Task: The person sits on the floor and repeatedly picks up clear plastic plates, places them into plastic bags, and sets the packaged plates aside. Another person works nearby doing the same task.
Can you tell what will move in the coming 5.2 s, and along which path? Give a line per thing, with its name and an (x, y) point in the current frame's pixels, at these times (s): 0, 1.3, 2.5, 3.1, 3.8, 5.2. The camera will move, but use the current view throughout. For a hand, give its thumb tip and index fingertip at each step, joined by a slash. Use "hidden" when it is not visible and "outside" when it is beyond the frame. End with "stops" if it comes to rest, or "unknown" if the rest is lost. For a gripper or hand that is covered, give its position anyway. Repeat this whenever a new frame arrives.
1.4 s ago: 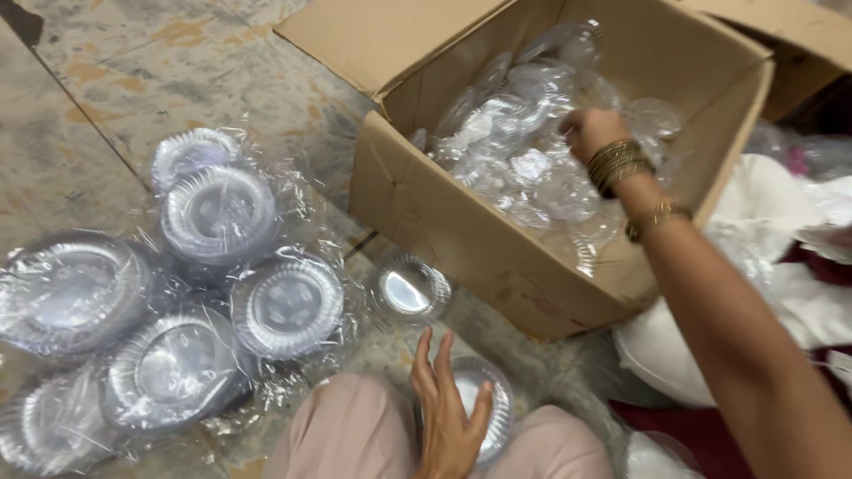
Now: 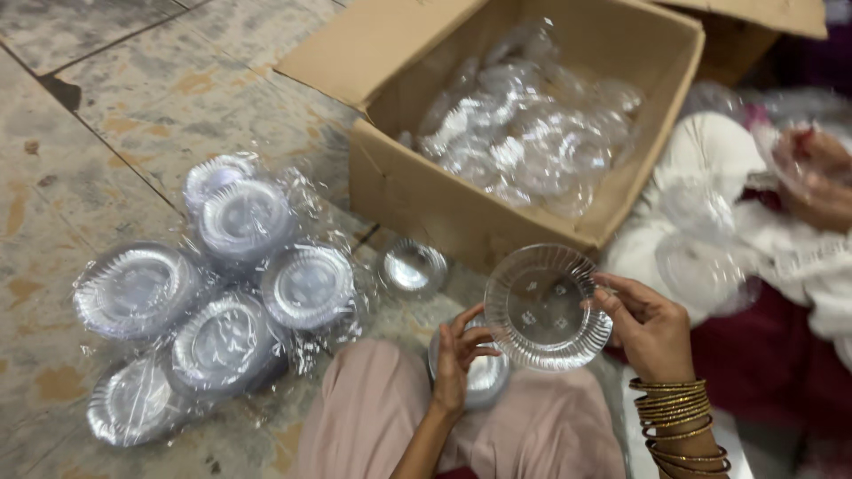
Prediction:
stack of clear plastic plates: (470, 365) (469, 359) (468, 380) (473, 365) (515, 392) (464, 362)
large clear plastic plate: (549, 306) (710, 295) (512, 315) (657, 412) stops
small clear plastic plate: hidden hidden (604, 276) (493, 340) hidden hidden
left hand: (441, 324)/(481, 304) (424, 350)/(440, 338) (445, 357)/(466, 323) (428, 322)/(411, 319) (448, 348)/(486, 344) (408, 382)/(390, 363)
right hand: (600, 294)/(596, 276) (724, 370)/(764, 362) (631, 290)/(645, 270) (516, 311)/(510, 309) (515, 414)/(527, 374) outside

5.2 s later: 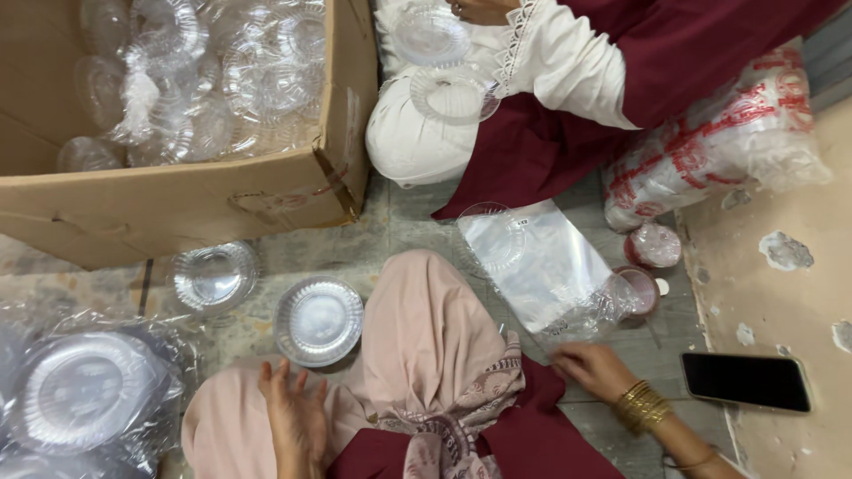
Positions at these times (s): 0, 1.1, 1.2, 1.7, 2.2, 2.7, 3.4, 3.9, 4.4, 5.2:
clear plastic bag: (586, 317) (412, 309) (413, 336) (432, 334) (409, 347) (426, 321) (409, 314) (422, 315) (418, 309) (334, 363)
left hand: (284, 371)/(267, 364) (371, 322)/(383, 329) (380, 327)/(385, 337) (384, 347)/(389, 337) (384, 344)/(384, 340) (360, 344)/(358, 333) (319, 327)/(339, 354) (337, 338)/(346, 332) (346, 330)/(354, 337) (278, 382)/(267, 405)
right hand: (560, 361)/(553, 354) (468, 282)/(455, 250) (440, 313)/(425, 259) (442, 234)/(433, 246) (405, 323)/(396, 293) (454, 237)/(447, 250) (450, 247)/(444, 262) (470, 240)/(460, 251) (457, 244)/(454, 257) (349, 278)/(349, 266)

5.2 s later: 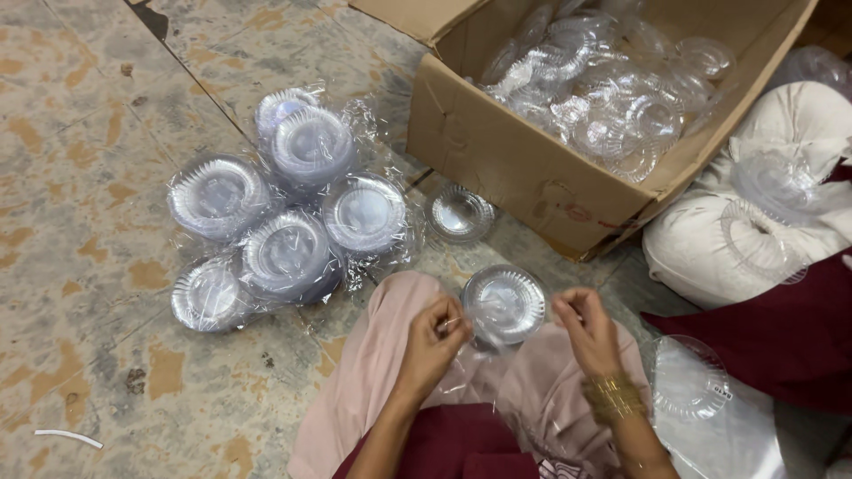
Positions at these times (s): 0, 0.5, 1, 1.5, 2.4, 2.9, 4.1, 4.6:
stack of clear plastic plates: (503, 305) (497, 308) (557, 293) (562, 410) (618, 422) (649, 429) (633, 473) outside
clear plastic bag: (503, 349) (492, 312) (464, 243) (565, 385) (605, 378) (634, 411) (596, 393) (593, 415)
left hand: (470, 323)/(454, 330) (477, 281)/(475, 272) (414, 268)/(410, 259) (574, 336)/(555, 344) (573, 353)/(619, 326) (575, 395)/(637, 372) (555, 359)/(607, 326) (560, 371)/(603, 374)
right hand: (559, 303)/(561, 295) (492, 299)/(502, 283) (578, 285)/(564, 276) (581, 405)/(551, 374) (608, 426)/(584, 375) (665, 443)/(645, 388) (639, 473)/(612, 392) outside/(582, 452)

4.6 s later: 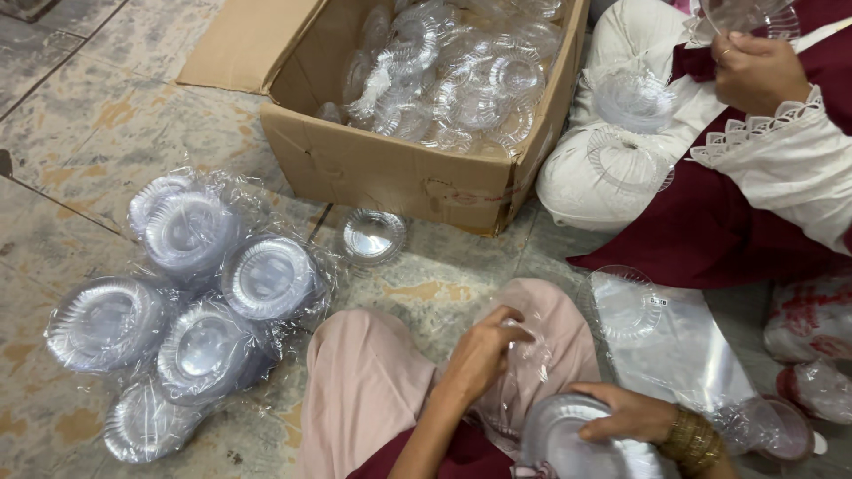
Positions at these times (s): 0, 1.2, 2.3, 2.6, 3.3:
stack of clear plastic plates: (580, 444) (564, 422) (572, 382) (578, 370) (528, 333)
clear plastic bag: (539, 379) (531, 368) (549, 358) (555, 348) (525, 332)
left hand: (500, 350)/(535, 338) (516, 395)/(563, 354) (510, 387)/(507, 385) (521, 397)/(517, 392) (562, 416)/(554, 414)
right hand: (581, 436)/(557, 409) (561, 399)/(566, 327) (589, 359)/(590, 336) (594, 350)/(600, 328) (553, 335)/(579, 312)

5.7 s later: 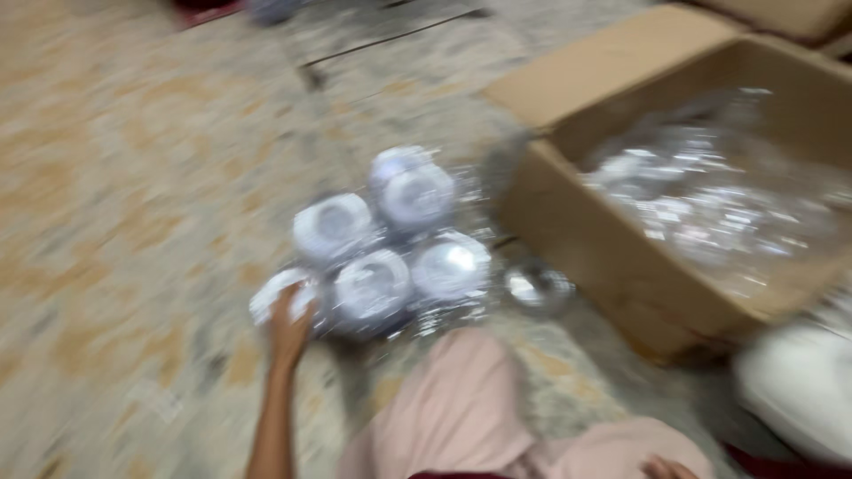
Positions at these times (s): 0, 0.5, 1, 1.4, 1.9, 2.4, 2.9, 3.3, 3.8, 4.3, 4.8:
open cardboard box of plates: (692, 200) (692, 200) (716, 189) (750, 183) (658, 208) (643, 221) (663, 225) (661, 226) (658, 229) (675, 232) (671, 231)
left hand: (319, 291)/(303, 271) (584, 300)/(594, 264) (617, 287)/(667, 253) (604, 211)/(637, 199) (633, 228)/(645, 211) (617, 243)/(624, 221) (671, 259)/(660, 239) (732, 229)/(702, 202) (723, 267)/(712, 263) (764, 248)/(765, 246) (767, 238)/(782, 240)
right hand: (648, 442)/(640, 453) (640, 435)/(639, 451) (685, 459)/(688, 433) (678, 453)/(686, 428) (669, 442)/(688, 424) (666, 446)/(685, 426) (683, 451)/(690, 428) (687, 450)/(689, 428) (692, 445)/(691, 423) (697, 447)/(693, 422) (694, 442)/(697, 418)

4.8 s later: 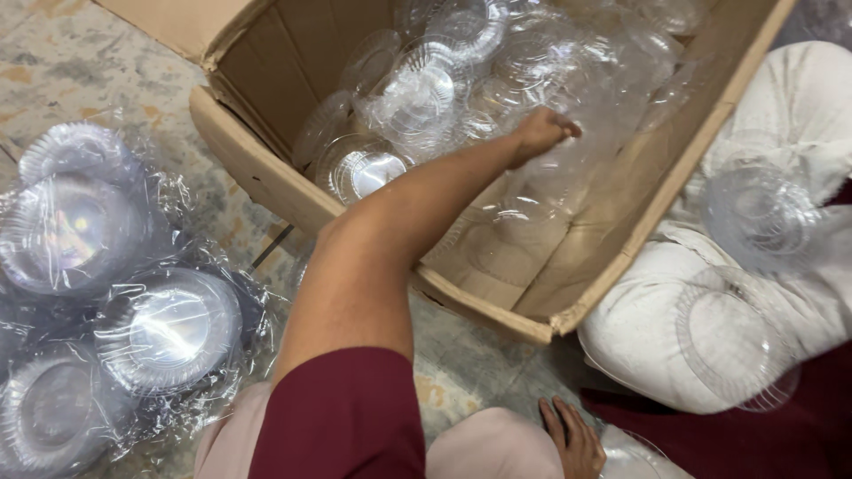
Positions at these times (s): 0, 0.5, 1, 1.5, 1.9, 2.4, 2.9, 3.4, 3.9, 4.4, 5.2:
open cardboard box of plates: (486, 140) (461, 139) stops
bunch of clear plastic plates: (575, 149) (490, 198) outside outside outside outside (382, 455) outside outside outside outside
small clear plastic plate: hidden hidden hidden hidden hidden (355, 393) (350, 386) (371, 398) (370, 432) (383, 447) hidden
left hand: (587, 129)/(606, 125) (422, 166)/(460, 149) outside outside outside (345, 478)/(398, 471) (339, 458)/(372, 454) outside/(381, 467) outside (284, 405)/(308, 375) (350, 450)/(398, 446)
right hand: (543, 407)/(542, 381) (538, 420)/(546, 385) outside/(559, 426) outside outside outside (371, 367)/(381, 333) (368, 437)/(383, 350) outside/(349, 396) (317, 476)/(348, 420) outside

